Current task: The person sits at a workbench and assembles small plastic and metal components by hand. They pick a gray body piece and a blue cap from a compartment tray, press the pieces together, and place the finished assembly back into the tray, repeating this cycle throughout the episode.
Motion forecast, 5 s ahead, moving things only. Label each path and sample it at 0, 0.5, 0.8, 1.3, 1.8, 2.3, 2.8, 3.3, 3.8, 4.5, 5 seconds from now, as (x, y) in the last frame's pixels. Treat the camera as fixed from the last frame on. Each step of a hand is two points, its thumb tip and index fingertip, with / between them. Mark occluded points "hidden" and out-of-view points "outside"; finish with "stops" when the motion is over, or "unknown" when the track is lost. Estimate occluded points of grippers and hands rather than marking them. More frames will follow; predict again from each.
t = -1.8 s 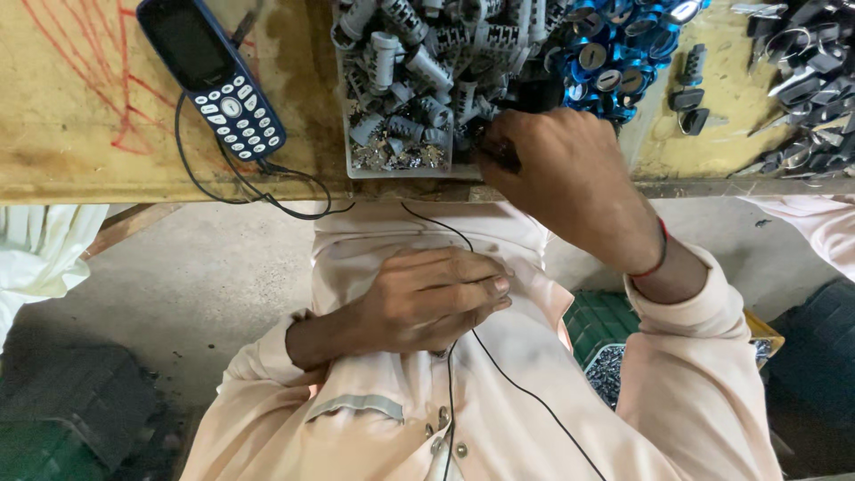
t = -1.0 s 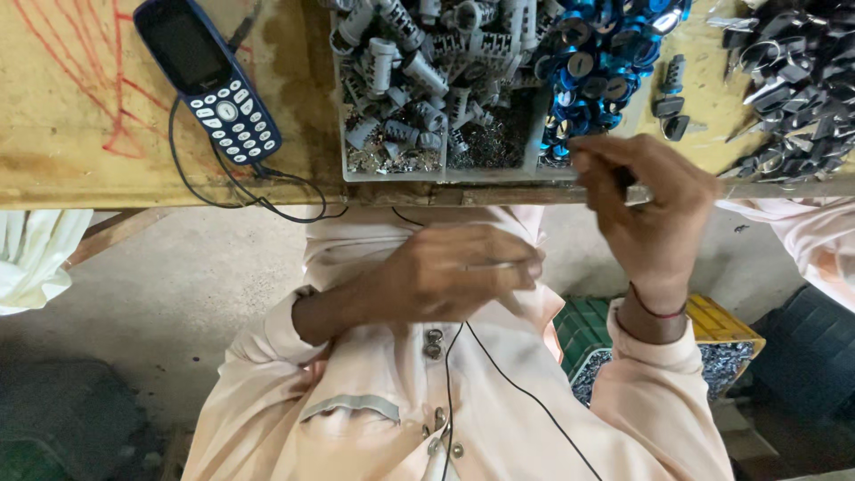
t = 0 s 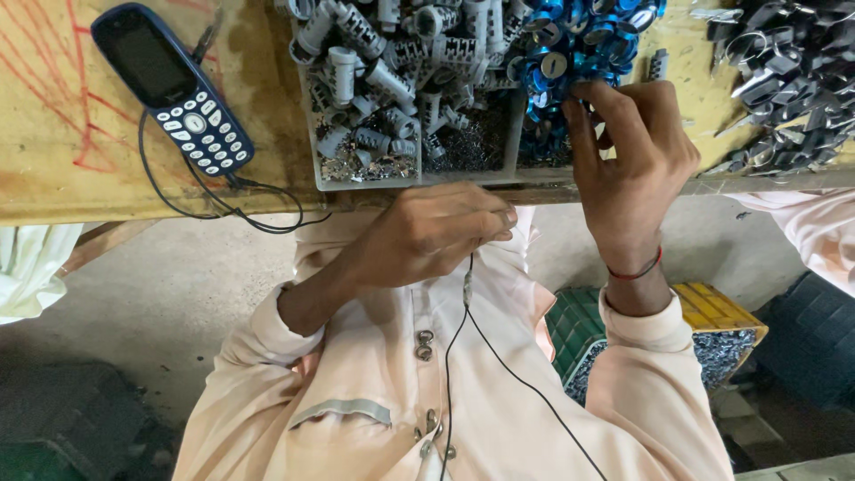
black key pair on a ring with a lock cylinder: (657, 67) (657, 67) (657, 67) (657, 67) (729, 123) (587, 221) (637, 201) hidden hidden hidden hidden
gray lock cylinder body: hidden (522, 210) (516, 223) (515, 244) (534, 255) (517, 240) (592, 192) hidden hidden hidden hidden
blue lock cap: (585, 107) (552, 222) (522, 223) (533, 247) (550, 258) (532, 239) (610, 163) hidden hidden hidden hidden
left hand: (493, 239)/(498, 231) (506, 229)/(506, 225) (507, 245)/(508, 236) (533, 259)/(542, 229) (549, 262)/(559, 237) (525, 245)/(533, 216) (477, 275)/(468, 263) (374, 210)/(383, 198) (416, 209)/(413, 182) (489, 191)/(495, 177) (487, 196)/(488, 179)
right hand: (578, 104)/(585, 94) (568, 215)/(557, 202) (539, 227)/(545, 214) (675, 159)/(694, 135) (691, 154)/(724, 127) (557, 245)/(607, 225) (541, 260)/(570, 158) (502, 184)/(509, 177) (499, 154)/(503, 145) (521, 180)/(506, 183) (507, 191)/(523, 180)

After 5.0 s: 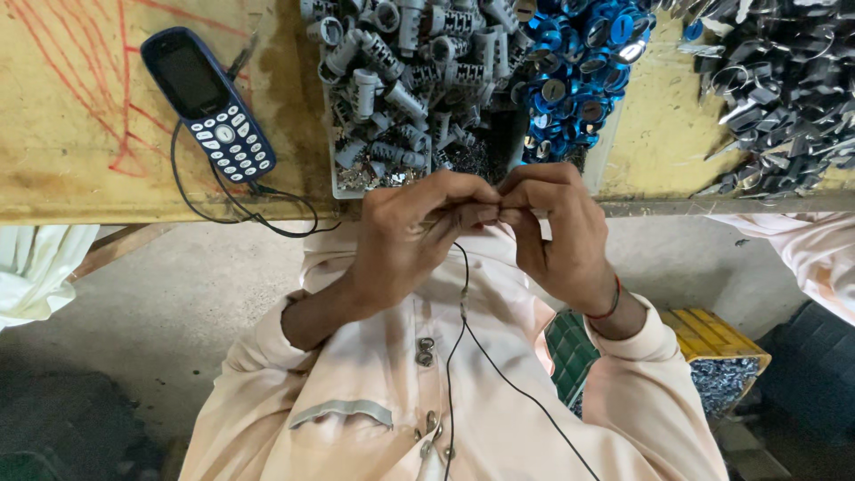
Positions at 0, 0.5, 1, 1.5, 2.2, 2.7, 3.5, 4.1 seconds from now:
gray lock cylinder body: hidden hidden hidden hidden hidden (493, 204) (512, 216) (508, 215)
left hand: (486, 206)/(486, 190) (484, 209)/(485, 202) (489, 213)/(490, 202) (500, 215)/(508, 210) (477, 261)/(483, 252) (465, 234)/(474, 230) (492, 231)/(483, 227) (505, 236)/(498, 219)
right hand: (503, 203)/(518, 192) (547, 166)/(561, 160) (589, 182)/(599, 174) (522, 217)/(534, 208) (497, 241)/(505, 224) (496, 216)/(508, 189) (519, 213)/(512, 194) (517, 228)/(521, 212)

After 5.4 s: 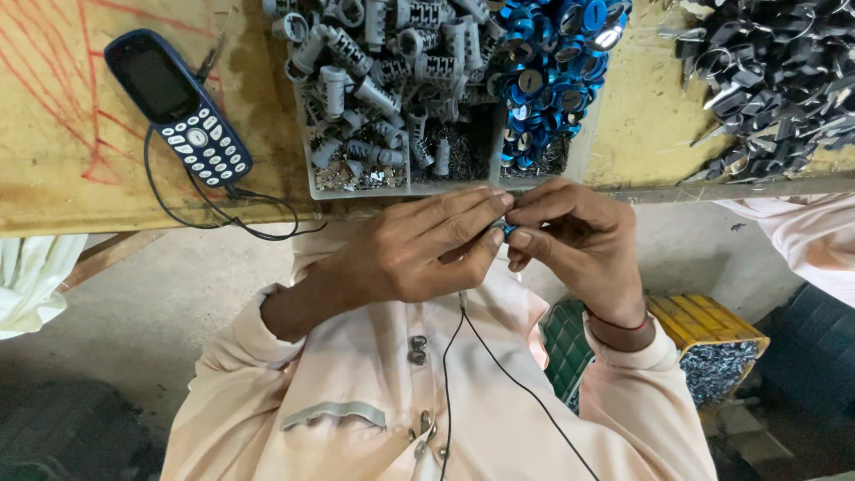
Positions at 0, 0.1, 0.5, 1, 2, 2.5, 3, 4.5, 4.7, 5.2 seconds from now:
gray lock cylinder body: (494, 227) (486, 231) (482, 243) (478, 258) (488, 250) (493, 246) (670, 66) stops
blue lock cap: (506, 228) (496, 231) (485, 265) (493, 263) (506, 237) (511, 247) (674, 84) stops
black key pair on a ring: hidden hidden hidden (701, 103) (545, 239) (537, 244) (676, 105) stops
left hand: (483, 243)/(469, 240) (484, 247)/(476, 238) (493, 266)/(505, 231) (506, 278)/(519, 252) (498, 235)/(522, 214) (527, 273)/(530, 210) (370, 202)/(384, 164) (429, 188)/(430, 170) (445, 182)/(448, 160) (484, 193)/(495, 172)
right hand: (519, 234)/(519, 218) (514, 235)/(524, 208) (515, 243)/(492, 199) (678, 133)/(703, 125) (565, 239)/(558, 201) (559, 265)/(551, 194) (557, 177)/(552, 161) (477, 156)/(483, 145) (493, 152)/(495, 146) (517, 186)/(500, 183)

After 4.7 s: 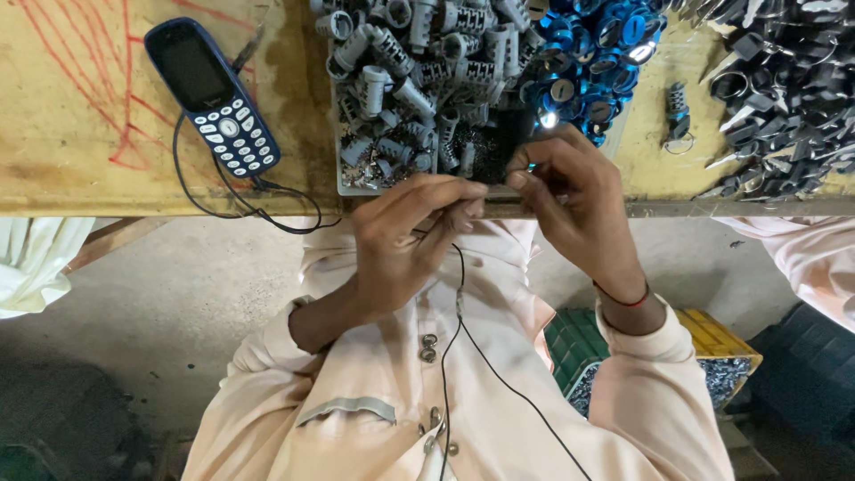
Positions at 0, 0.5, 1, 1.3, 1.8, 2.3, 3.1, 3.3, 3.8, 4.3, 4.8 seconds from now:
gray lock cylinder body: (466, 159) (466, 159) (466, 159) (466, 159) (466, 159) (466, 159) (466, 159) (466, 159) (495, 191) (525, 223) (525, 207)
left hand: (470, 202)/(475, 183) (506, 215)/(519, 198) (517, 236)/(540, 216) (510, 240)/(510, 228) (515, 247)/(518, 239) (526, 241)/(524, 230) (537, 250)/(538, 234) (528, 264)/(530, 254) (485, 275)/(489, 268) (498, 236)/(495, 233) (507, 235)/(502, 219)
right hand: (514, 176)/(516, 170) (536, 210)/(521, 206) (539, 220)/(532, 218) (532, 230)/(531, 216) (591, 179)/(601, 176) (624, 179)/(626, 180) (547, 246)/(558, 237) (536, 256)/(546, 253) (506, 198)/(492, 171) (536, 215)/(525, 204) (525, 215)/(527, 190)

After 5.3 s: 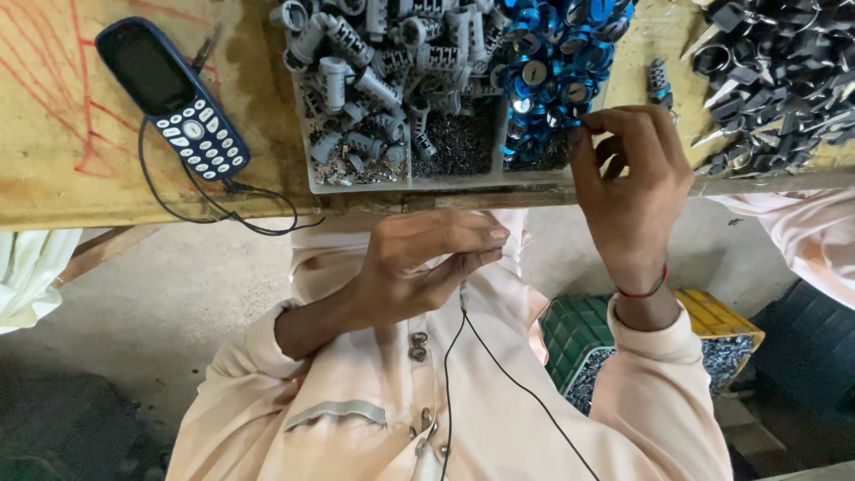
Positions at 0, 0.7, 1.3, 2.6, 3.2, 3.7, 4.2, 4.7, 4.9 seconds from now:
gray lock cylinder body: (657, 72) (657, 72) (657, 72) (551, 172) (481, 189) hidden hidden hidden hidden
blue lock cap: (660, 92) (660, 92) (660, 92) (566, 197) (496, 201) hidden hidden hidden hidden
black key pair on a ring: (665, 106) (665, 106) (665, 106) (570, 223) (517, 223) hidden hidden hidden hidden
gray lock cylinder body: (505, 206) (516, 220) hidden (497, 239) (474, 244) hidden hidden hidden hidden
blue lock cap: (576, 126) (535, 228) (513, 255) (513, 237) (490, 246) hidden hidden hidden hidden
left hand: (484, 255)/(492, 243) (487, 244)/(499, 234) (517, 265)/(523, 236) (508, 245)/(510, 214) (480, 270)/(476, 238) (355, 225)/(360, 194) (346, 215)/(361, 184) (372, 195)/(370, 181) (390, 200)/(390, 181)
right hand: (580, 134)/(591, 135) (542, 236)/(542, 209) (512, 253)/(515, 191) (537, 249)/(589, 238) (475, 279)/(495, 227) (466, 202)/(473, 186) (476, 170)/(481, 157) (494, 149)/(494, 151) (497, 151)/(496, 155)

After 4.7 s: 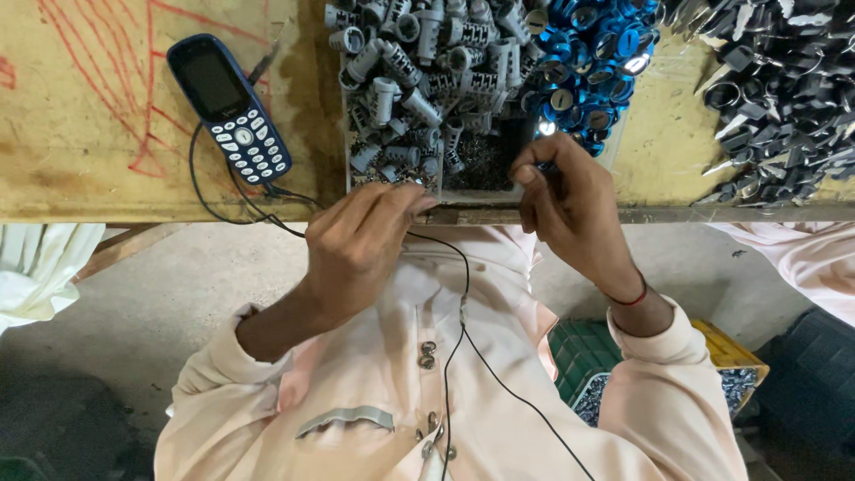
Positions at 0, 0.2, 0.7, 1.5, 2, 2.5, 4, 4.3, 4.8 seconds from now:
left hand: (415, 206)/(416, 192) (432, 210)/(437, 193) (448, 223)/(432, 212) (501, 200)/(516, 174) (499, 207)/(521, 187) (505, 199)/(516, 178) (504, 190)/(515, 172) (505, 204)/(519, 189) (496, 190)/(499, 166)
right hand: (527, 169)/(526, 171) (529, 171)/(528, 174) (518, 184)/(517, 189) (552, 189)/(533, 194) (538, 189)/(515, 198) (536, 189)/(523, 191) (529, 188)/(514, 192) (522, 193)/(515, 196) (521, 194)/(522, 184)

